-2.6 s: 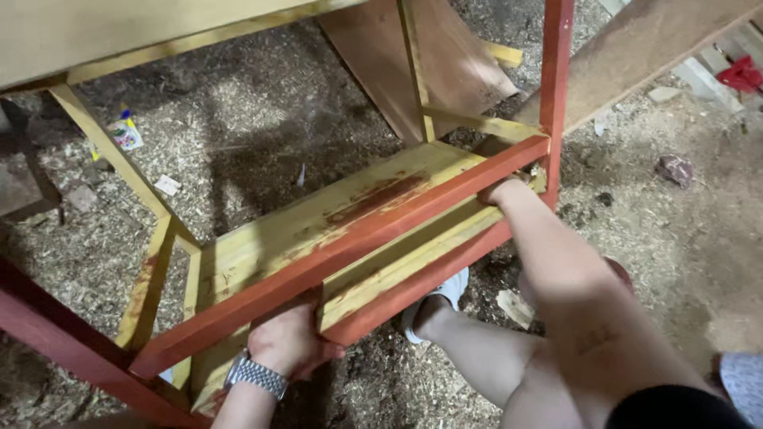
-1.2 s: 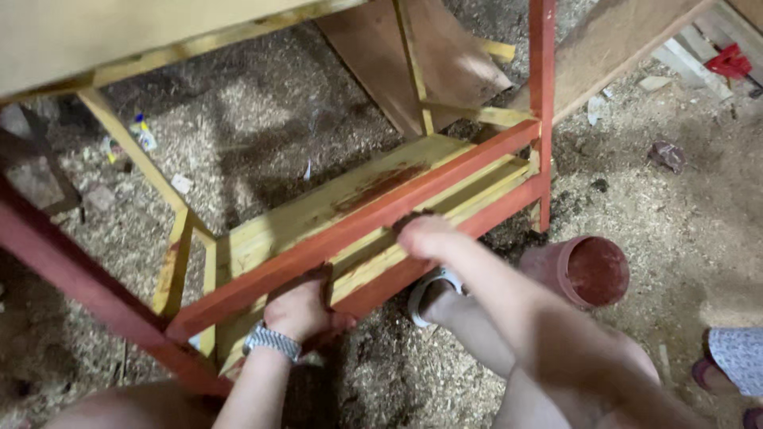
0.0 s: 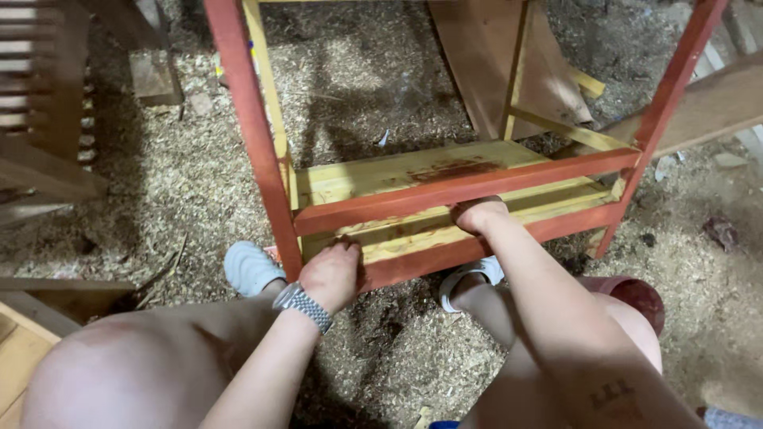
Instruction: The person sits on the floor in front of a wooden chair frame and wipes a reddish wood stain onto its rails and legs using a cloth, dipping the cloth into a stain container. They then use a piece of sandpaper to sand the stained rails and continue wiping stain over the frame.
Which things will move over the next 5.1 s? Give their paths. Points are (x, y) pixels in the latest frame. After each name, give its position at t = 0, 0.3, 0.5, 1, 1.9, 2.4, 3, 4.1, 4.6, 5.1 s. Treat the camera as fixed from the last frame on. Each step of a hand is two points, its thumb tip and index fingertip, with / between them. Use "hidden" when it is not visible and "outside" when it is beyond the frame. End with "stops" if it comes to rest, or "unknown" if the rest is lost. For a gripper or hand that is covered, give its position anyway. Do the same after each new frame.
orange sandpaper sheet: hidden hidden (491, 211) (485, 209) (476, 206) (495, 201) (489, 211) (464, 220) (440, 225) (438, 227)
left hand: (364, 276)/(353, 257) (357, 272)/(363, 249) (360, 266)/(364, 251) (356, 259)/(361, 255) (356, 266)/(357, 260) (356, 265)/(361, 254) (353, 253)/(359, 246) (299, 265)/(289, 256) (304, 260)/(291, 253) (303, 258)/(292, 253)
right hand: (456, 202)/(457, 194) (457, 207)/(450, 196) (450, 190)/(452, 174) (400, 242)/(395, 227) (451, 211)/(446, 194) (495, 218)/(494, 215) (467, 230)/(468, 230) (449, 233)/(440, 225) (441, 239)/(424, 228) (444, 251)/(425, 238)

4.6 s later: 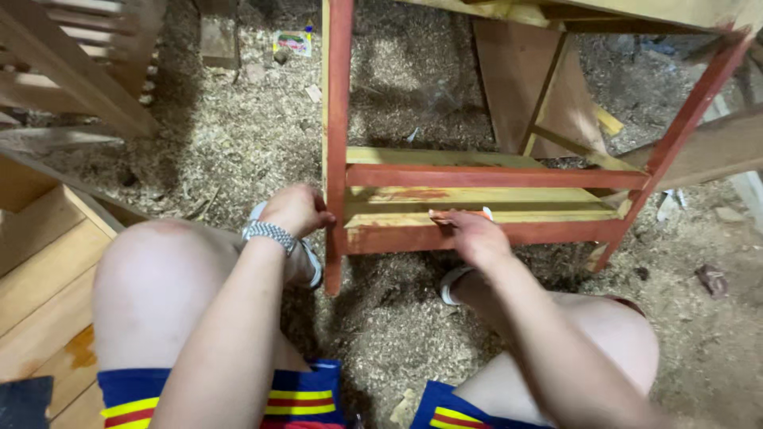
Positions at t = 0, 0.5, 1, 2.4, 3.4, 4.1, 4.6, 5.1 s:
orange sandpaper sheet: (455, 217) (454, 217) (483, 213) (386, 203) (501, 204) (520, 216) (518, 213) (500, 206)
left hand: (331, 221)/(320, 215) (330, 220)/(320, 215) (330, 220)/(320, 214) (329, 229)/(316, 217) (396, 235)/(380, 234) (389, 262)/(375, 220) (393, 259)/(379, 229) (390, 257)/(373, 225)
right hand: (455, 230)/(440, 219) (456, 241)/(441, 226) (469, 216)/(462, 206) (358, 219)/(356, 217) (485, 211)/(483, 215) (489, 216)/(485, 205) (510, 217)/(503, 216) (438, 215)/(436, 215)

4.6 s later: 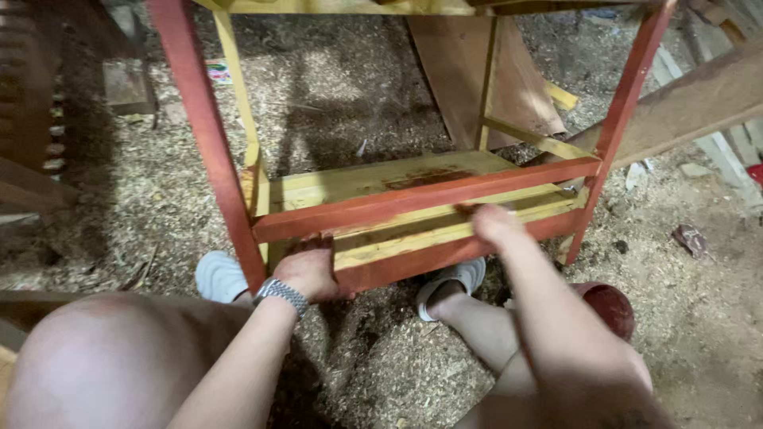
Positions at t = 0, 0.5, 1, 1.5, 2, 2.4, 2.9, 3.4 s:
orange sandpaper sheet: (482, 212) (459, 211) (430, 211) (391, 209) (353, 204) (377, 179) (385, 242) (387, 230)
left hand: (349, 297)/(333, 263) (347, 294)/(325, 259) (351, 284)/(330, 264) (325, 212)/(322, 192) (328, 203)/(329, 197) (358, 194)/(366, 194) (342, 289)/(327, 268) (321, 279)/(323, 270)
right hand: (474, 219)/(468, 217) (397, 232)/(397, 231) (357, 256)/(358, 258) (416, 200)/(397, 194) (389, 212)/(378, 179) (369, 208)/(375, 172) (395, 266)/(379, 232) (378, 248)/(381, 249)

